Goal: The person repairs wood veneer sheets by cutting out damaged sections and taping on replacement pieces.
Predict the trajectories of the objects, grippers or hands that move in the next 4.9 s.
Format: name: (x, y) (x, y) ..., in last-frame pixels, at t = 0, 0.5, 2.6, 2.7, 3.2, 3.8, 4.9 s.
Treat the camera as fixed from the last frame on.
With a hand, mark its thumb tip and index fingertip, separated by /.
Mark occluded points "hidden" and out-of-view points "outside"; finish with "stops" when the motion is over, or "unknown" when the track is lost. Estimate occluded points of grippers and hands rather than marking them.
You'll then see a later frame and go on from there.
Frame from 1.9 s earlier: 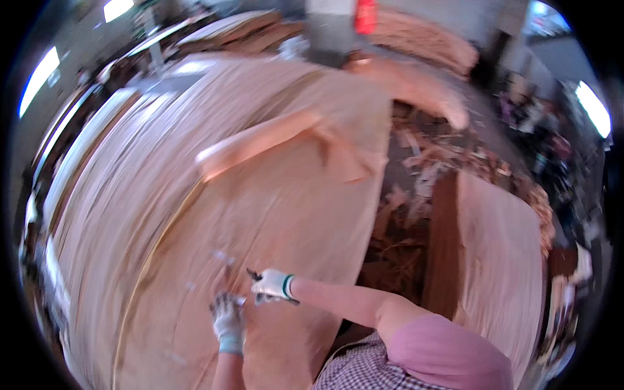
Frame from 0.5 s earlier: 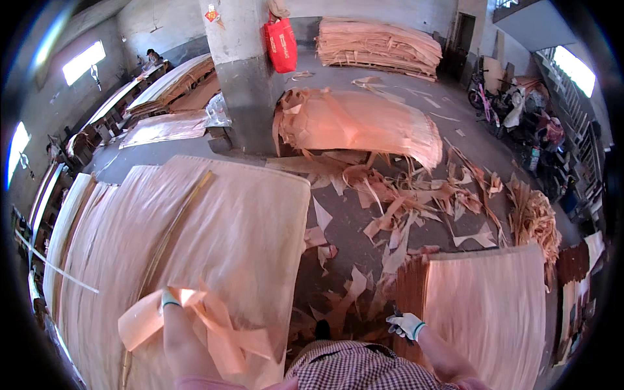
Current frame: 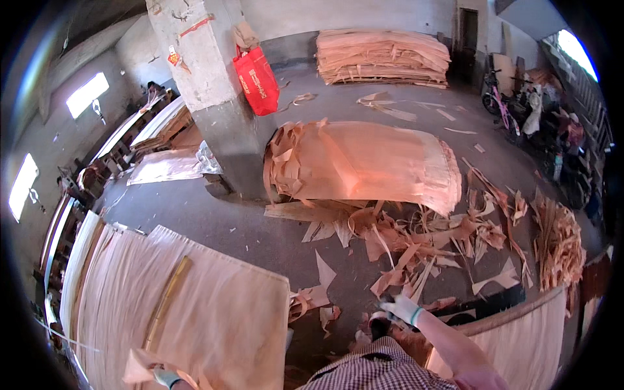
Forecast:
orange veneer offcut: (161, 370) (262, 245) hidden hidden hidden hidden hidden
black utility knife: (388, 300) (310, 202) (152, 229) (152, 225) (201, 194) (225, 222) hidden
long bamboo pole: (164, 304) (164, 304) (108, 205) (108, 200) (155, 160) (200, 185) (492, 218)
large wood veneer sheet: (210, 312) (210, 312) (149, 346) (150, 343) (140, 322) (165, 328) (497, 385)
left hand: (157, 363)/(151, 360) (311, 220)/(301, 206) (194, 247)/(192, 251) (193, 249)/(192, 253) (167, 242)/(161, 244) (206, 249)/(200, 263) (524, 238)/(530, 244)
right hand: (381, 306)/(386, 313) (304, 210)/(302, 210) (157, 231)/(157, 233) (157, 226)/(155, 228) (204, 195)/(202, 196) (234, 221)/(233, 225) (380, 307)/(392, 295)

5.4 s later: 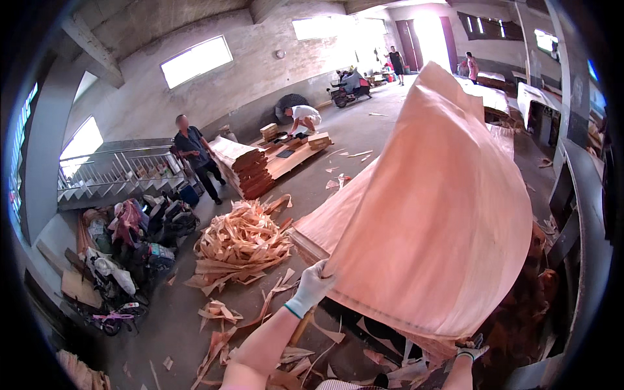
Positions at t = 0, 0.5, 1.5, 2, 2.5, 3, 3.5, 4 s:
black utility knife: (476, 342) (463, 348) (453, 345) (449, 343) (443, 344) (437, 344) (432, 344) (393, 284)
long bamboo pole: (300, 330) (310, 273) hidden hidden (319, 260) (307, 258) (312, 269) (320, 261)
large wood veneer sheet: (439, 210) (428, 205) (435, 231) (432, 215) (441, 221) (427, 246) (420, 250) (418, 228)
left hand: (335, 275)/(335, 263) (339, 254)/(342, 248) (326, 251)/(321, 253) (336, 251)/(333, 253) (341, 241)/(338, 245) (328, 242)/(328, 244) (328, 253)/(326, 246) (376, 297)/(378, 274)
right hand: (488, 343)/(482, 333) (471, 346)/(469, 343) (436, 348)/(434, 353) (448, 335)/(452, 338) (446, 333)/(445, 335) (444, 331)/(442, 335) (445, 340)/(442, 340) (388, 282)/(391, 286)

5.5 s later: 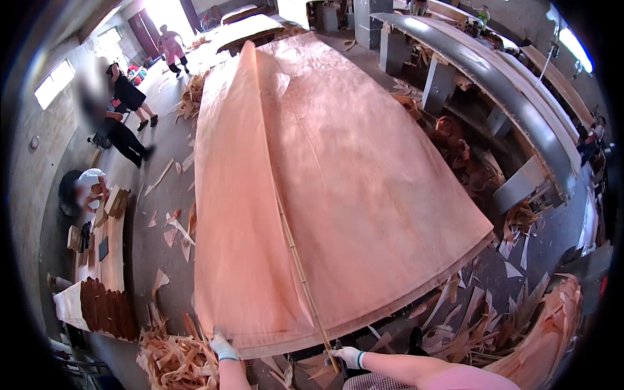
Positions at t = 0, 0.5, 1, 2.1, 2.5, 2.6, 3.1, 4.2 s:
black utility knife: (338, 349) (458, 295) (521, 316) (586, 219) (588, 205) (588, 201) (583, 169) (578, 169)
long bamboo pole: (295, 253) (414, 190) (537, 215) (590, 153) (581, 145) (579, 142) (578, 126) (583, 157)
large wood veneer sheet: (327, 190) (408, 108) stops
large wood veneer sheet with knot hole: (517, 83) (517, 83) (517, 83) (517, 83) (517, 83) (517, 83) (561, 129) (565, 115)
left hand: (216, 327)/(215, 326) (264, 346)/(267, 342) (476, 283)/(477, 285) (574, 184)/(573, 184) (567, 157)/(566, 156) (565, 156)/(564, 156) (562, 157)/(559, 160) (572, 138)/(569, 132)
right hand: (330, 351)/(326, 354) (452, 306)/(451, 305) (522, 320)/(516, 315) (586, 219)/(585, 219) (588, 204)/(586, 205) (588, 201)/(587, 200) (582, 171)/(581, 170) (579, 169)/(577, 171)

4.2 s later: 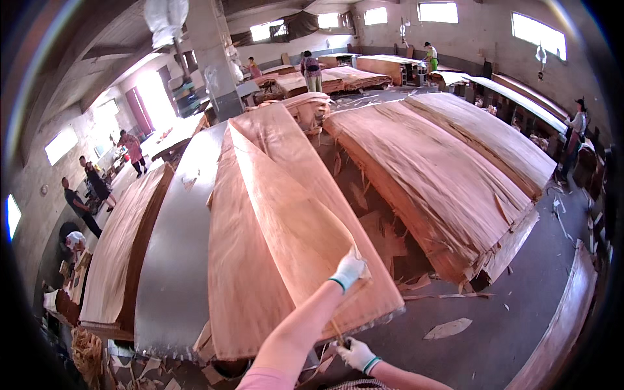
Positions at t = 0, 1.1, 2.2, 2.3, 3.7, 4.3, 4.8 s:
black utility knife: (345, 344) (295, 359) (319, 363) (321, 370) (320, 325) (318, 341) (259, 347)
long bamboo pole: (336, 330) (233, 339) (173, 374) (175, 380) (179, 364) (183, 360) (187, 361)
large wood veneer sheet with knot hole: (293, 214) (263, 235) (238, 258) (235, 261) (247, 248) (247, 234) (217, 247)
left hand: (362, 260)/(359, 245) (234, 293)/(232, 282) (168, 320)/(167, 309) (169, 331)/(167, 320) (169, 317)/(166, 311) (240, 320)/(230, 310) (138, 318)/(136, 315)
right hand: (336, 348)/(340, 348) (295, 356)/(291, 356) (319, 336)/(320, 340) (324, 351)/(325, 355) (314, 313)/(316, 317) (311, 328)/(311, 330) (193, 363)/(207, 347)

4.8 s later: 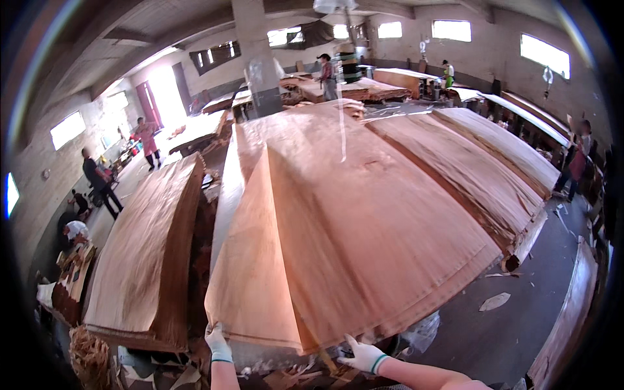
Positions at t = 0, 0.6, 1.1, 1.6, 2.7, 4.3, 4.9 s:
orange veneer offcut: hidden hidden hidden hidden hidden (195, 166) (234, 176)
black utility knife: (415, 312) (348, 333) (325, 358) (301, 380) outside (190, 142) (234, 172)
long bamboo pole: (329, 362) (298, 269) (346, 238) (394, 196) stops
large wood veneer sheet with knot hole: (336, 224) (315, 229) (301, 238) stops
left hand: (220, 324)/(215, 320) (217, 361)/(232, 352) (268, 370)/(272, 368) outside unknown
right hand: (342, 360)/(351, 335) (341, 340)/(344, 335) (413, 314)/(416, 303) (308, 374)/(299, 375) outside (188, 147)/(189, 144) (235, 173)/(237, 165)

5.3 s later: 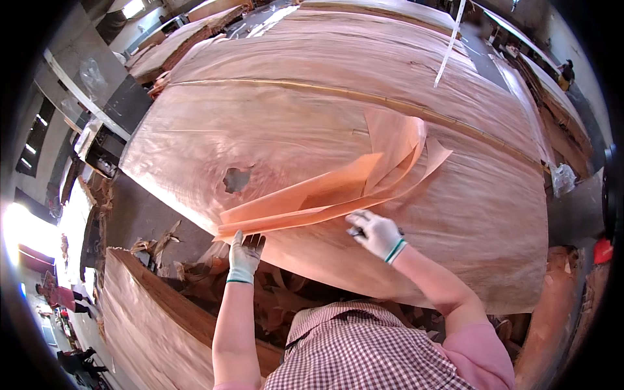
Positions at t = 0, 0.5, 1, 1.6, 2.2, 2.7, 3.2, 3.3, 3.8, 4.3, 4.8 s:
orange veneer offcut: (336, 187) (326, 195) (282, 137) (270, 172) (256, 163) stops
black utility knife: (359, 231) (363, 222) (350, 143) (305, 220) (229, 185) (231, 191) (289, 194) (324, 176) (216, 166) (320, 198) (268, 133)
left hand: (240, 232)/(246, 229) (260, 233)/(258, 220) (212, 129)/(220, 114) (218, 201)/(224, 192) (215, 176)/(213, 166) (216, 177)/(209, 164) (239, 182)/(232, 165) (239, 182)/(233, 165) (241, 181)/(241, 171) (239, 183)/(239, 171) (248, 183)/(248, 172)
right hand: (358, 232)/(352, 215) (351, 221)/(350, 213) (341, 134)/(336, 122) (294, 216)/(292, 208) (228, 192)/(234, 196) (235, 198)/(240, 197) (300, 195)/(306, 193) (332, 176)/(337, 174) (221, 163)/(228, 160) (318, 198)/(330, 200) (273, 140)/(274, 133)

